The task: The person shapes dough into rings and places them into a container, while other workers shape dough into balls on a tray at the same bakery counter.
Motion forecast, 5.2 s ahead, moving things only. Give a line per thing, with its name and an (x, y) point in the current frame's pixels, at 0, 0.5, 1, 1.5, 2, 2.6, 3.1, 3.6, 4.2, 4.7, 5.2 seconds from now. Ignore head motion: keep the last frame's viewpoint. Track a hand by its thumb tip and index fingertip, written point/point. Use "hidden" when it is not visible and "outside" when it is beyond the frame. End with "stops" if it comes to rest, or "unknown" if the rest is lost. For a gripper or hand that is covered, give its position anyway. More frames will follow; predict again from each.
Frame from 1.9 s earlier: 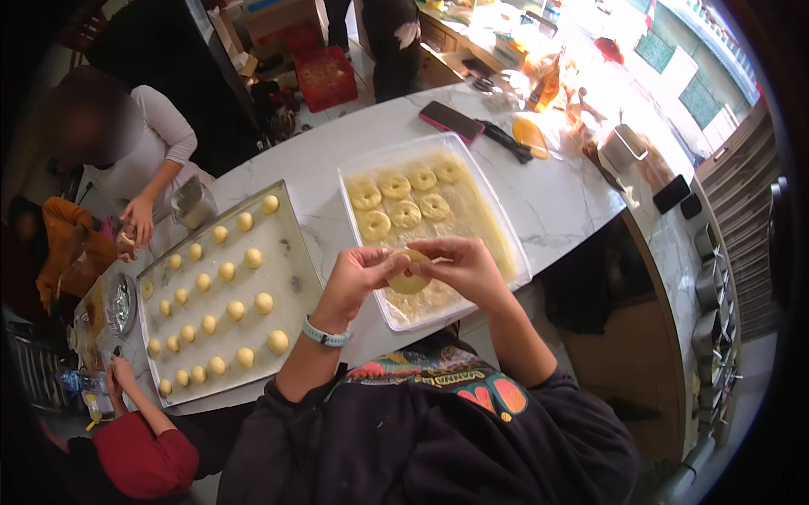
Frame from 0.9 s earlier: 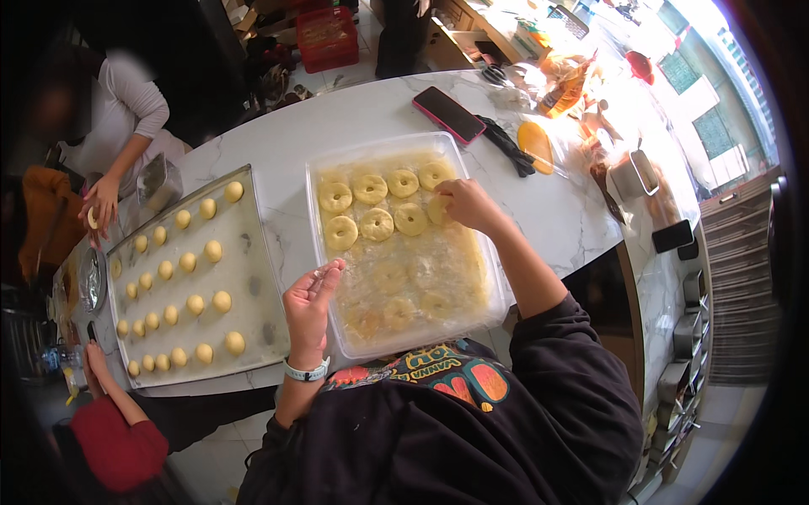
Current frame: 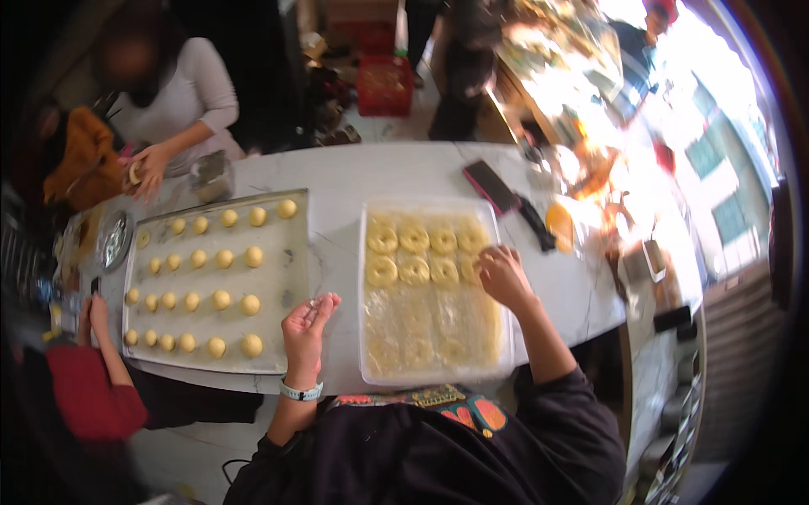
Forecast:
yellow dough piece: (287, 208) (287, 208) (287, 208) (287, 208) (287, 208) (288, 212) (289, 211) (290, 212) (225, 304) (221, 314) (220, 317)
left hand: (324, 301)/(327, 296) (207, 355)/(214, 350) (196, 386)/(202, 385) (195, 283)/(231, 267) (200, 300)/(238, 282) (194, 334)/(215, 314) unknown
right hand: (483, 272)/(477, 268) (257, 188)/(247, 189) (239, 176)/(238, 173) (221, 265)/(218, 250) (288, 222)/(297, 194) (286, 229)/(291, 200) (312, 209)/(300, 207) (302, 220)/(299, 209) (245, 313)/(240, 296) (237, 315)/(230, 296) (238, 314)/(229, 300)

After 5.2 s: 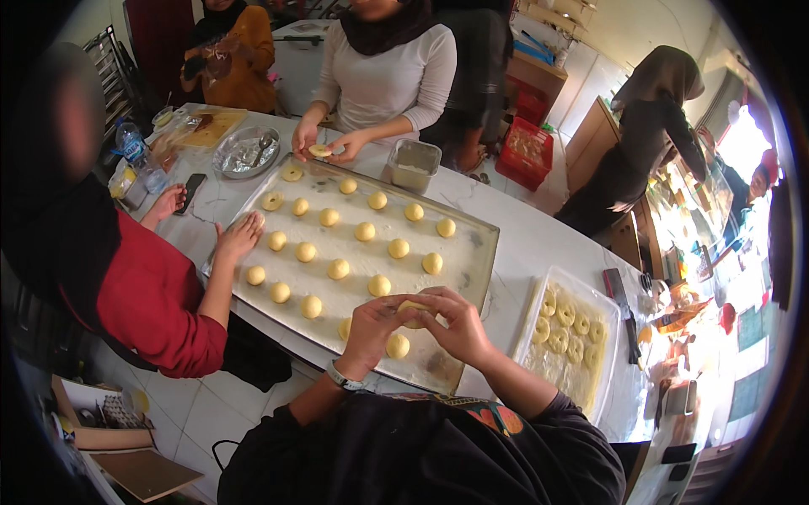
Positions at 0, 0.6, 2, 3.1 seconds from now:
yellow dough piece: (411, 309) (417, 323) (494, 368) (542, 366)
left hand: (411, 313)/(411, 297) (410, 316)/(414, 304) (481, 350)/(482, 351) (500, 347)/(497, 339)
right hand: (423, 313)/(419, 295) (425, 317)/(419, 301) (503, 357)/(497, 345) (537, 363)/(535, 354)

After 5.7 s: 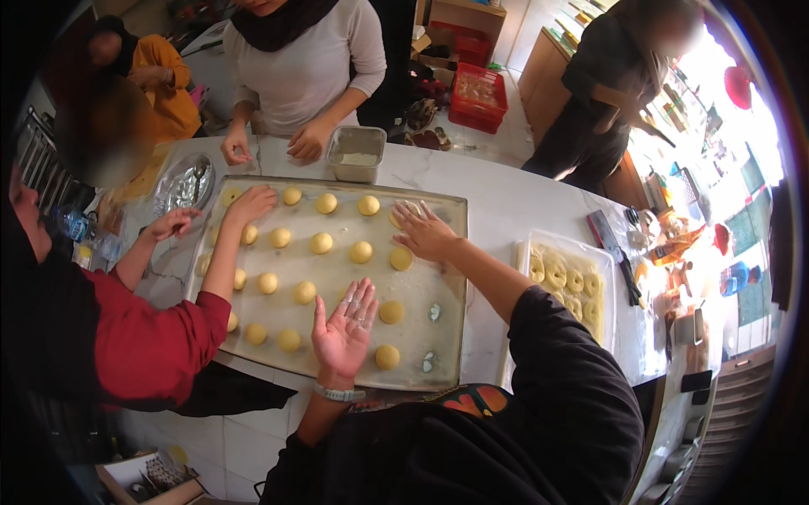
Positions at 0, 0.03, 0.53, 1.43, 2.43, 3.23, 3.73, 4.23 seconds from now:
yellow dough piece: (399, 217) (399, 217) (406, 214) (403, 235) (503, 344) (533, 358) (541, 364) (548, 366)
left hand: (316, 298)/(358, 282) (315, 300)/(356, 283) (315, 308)/(345, 291) (352, 299)/(377, 290) (497, 342)/(502, 337) (525, 348)/(525, 337) (529, 349)/(530, 341) (537, 349)/(537, 345)
right hand: (396, 236)/(397, 206) (396, 236)/(396, 206) (415, 217)/(402, 203) (394, 247)/(402, 238) (513, 350)/(515, 331) (546, 361)/(545, 344) (556, 360)/(554, 345) (560, 368)/(556, 353)

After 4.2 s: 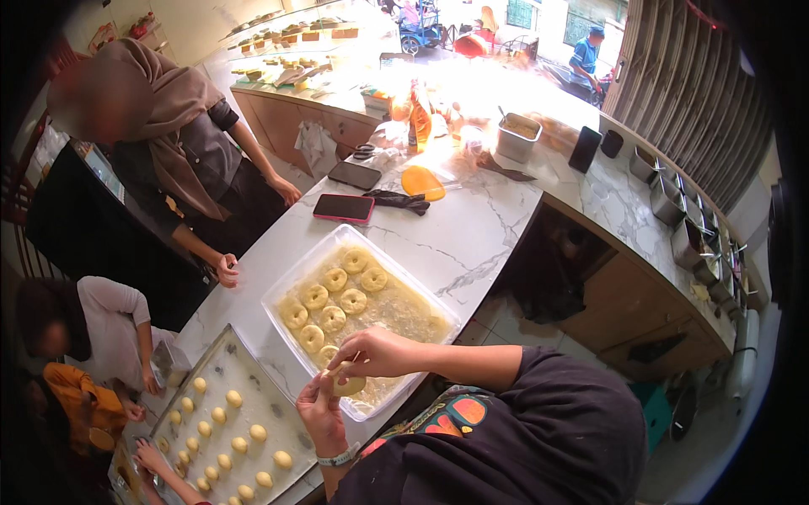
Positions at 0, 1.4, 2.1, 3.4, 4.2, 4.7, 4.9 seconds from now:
yellow dough piece: (346, 379) (360, 372) (379, 371) (357, 336) (349, 338) stops
left hand: (323, 379)/(325, 373) (343, 368)/(349, 362) (365, 362)/(365, 358) (296, 404)/(301, 399) (259, 478)/(264, 471) outside (246, 501)/(253, 492)
right hand: (345, 377)/(331, 370) (360, 368)/(349, 358) (377, 372)/(365, 361) (376, 335)/(360, 335) (194, 354)/(190, 354) (180, 358)/(181, 358) (175, 357)/(177, 355)

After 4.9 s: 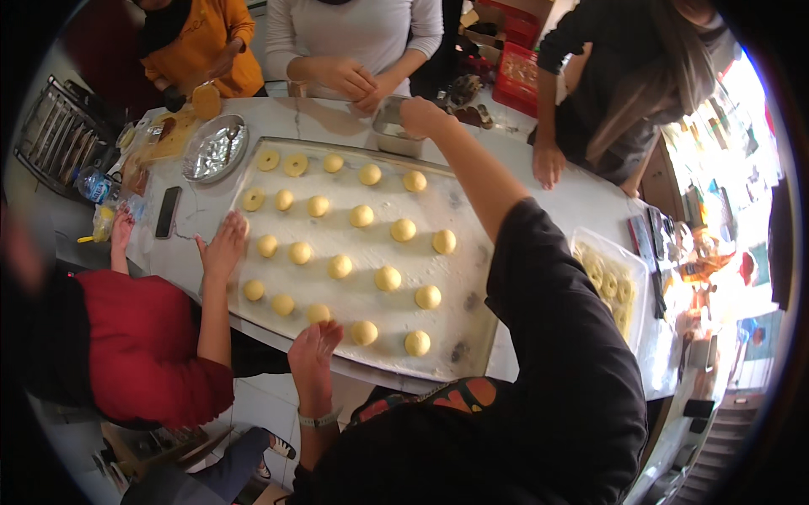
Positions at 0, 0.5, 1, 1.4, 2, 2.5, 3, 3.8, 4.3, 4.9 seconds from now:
yellow dough piece: (444, 241) (444, 241) (434, 236) (437, 238) (439, 239) (461, 348) (518, 412) (503, 461) (456, 489) outside
left hand: (308, 329)/(323, 323) (360, 287)/(413, 279) (328, 320)/(365, 302) (324, 328)/(354, 310) (357, 326)/(382, 314) (449, 348)/(456, 339) (514, 405)/(511, 390) (491, 452)/(488, 435) (438, 483)/(437, 464) (432, 504)/(434, 490)
right hand: (404, 127)/(405, 127) (433, 277)/(436, 237) (429, 258)/(430, 221) (461, 237)/(445, 229) (442, 252)/(440, 237) (463, 363)/(465, 342) (528, 410)/(525, 393) (509, 450)/(501, 438) (463, 482)/(452, 473) outside/(445, 499)

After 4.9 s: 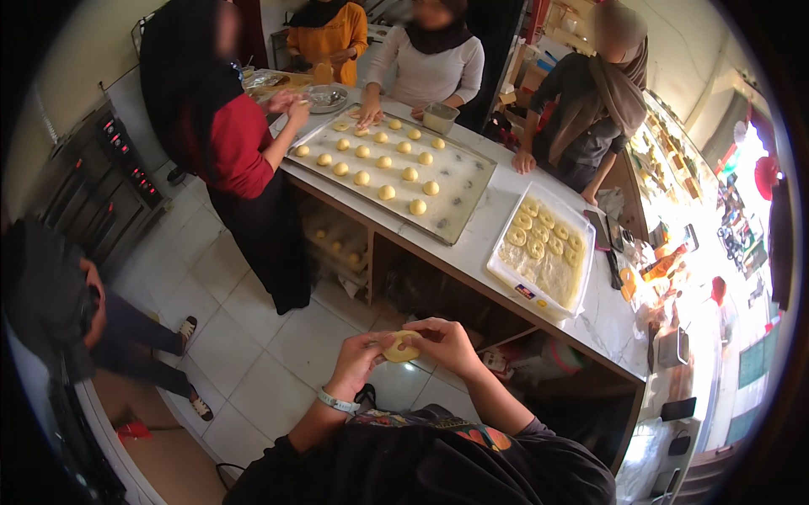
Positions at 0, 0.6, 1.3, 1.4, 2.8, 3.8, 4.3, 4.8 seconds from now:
yellow dough piece: (401, 346) (496, 373) (524, 375) (519, 375) (467, 264) (545, 267) (552, 261) (552, 261)
left hand: (389, 336)/(393, 333) (485, 364)/(485, 360) (514, 362)/(512, 359) (512, 364)/(509, 361) (463, 255)/(464, 258) (505, 247)/(503, 243) (468, 237)/(466, 236) (379, 207)/(379, 210)
right hand: (409, 344)/(404, 329) (501, 369)/(494, 354) (527, 370)/(521, 357) (522, 372)/(515, 358) (475, 263)/(473, 251) (544, 270)/(542, 263) (567, 267)/(565, 263) (513, 159)/(509, 158)

